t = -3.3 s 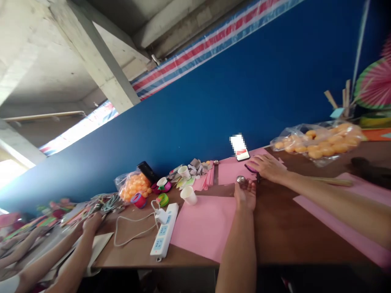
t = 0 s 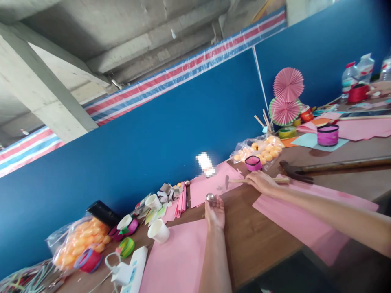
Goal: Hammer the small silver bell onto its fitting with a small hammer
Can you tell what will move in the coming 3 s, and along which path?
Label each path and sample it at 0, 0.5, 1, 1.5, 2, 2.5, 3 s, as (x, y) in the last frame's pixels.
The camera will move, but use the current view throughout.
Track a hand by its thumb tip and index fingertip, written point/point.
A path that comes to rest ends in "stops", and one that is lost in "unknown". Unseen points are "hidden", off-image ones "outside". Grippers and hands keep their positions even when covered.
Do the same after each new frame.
small silver bell: (210, 198) (210, 198) (210, 199) (211, 197) (213, 196) (215, 194) (217, 192)
small wooden-handled hammer: (255, 181) (263, 179) stops
left hand: (207, 199)/(212, 196) (207, 200)/(212, 196) (207, 199)/(212, 196) (208, 198)/(212, 196) (211, 197)/(212, 194) (217, 196)/(215, 191) (218, 195)/(218, 191)
right hand: (248, 180)/(248, 182) (255, 178)/(254, 179) (222, 190)/(221, 193) (222, 191)/(224, 194) (223, 188)/(222, 189) (224, 194)/(223, 193) (223, 194)/(222, 194)

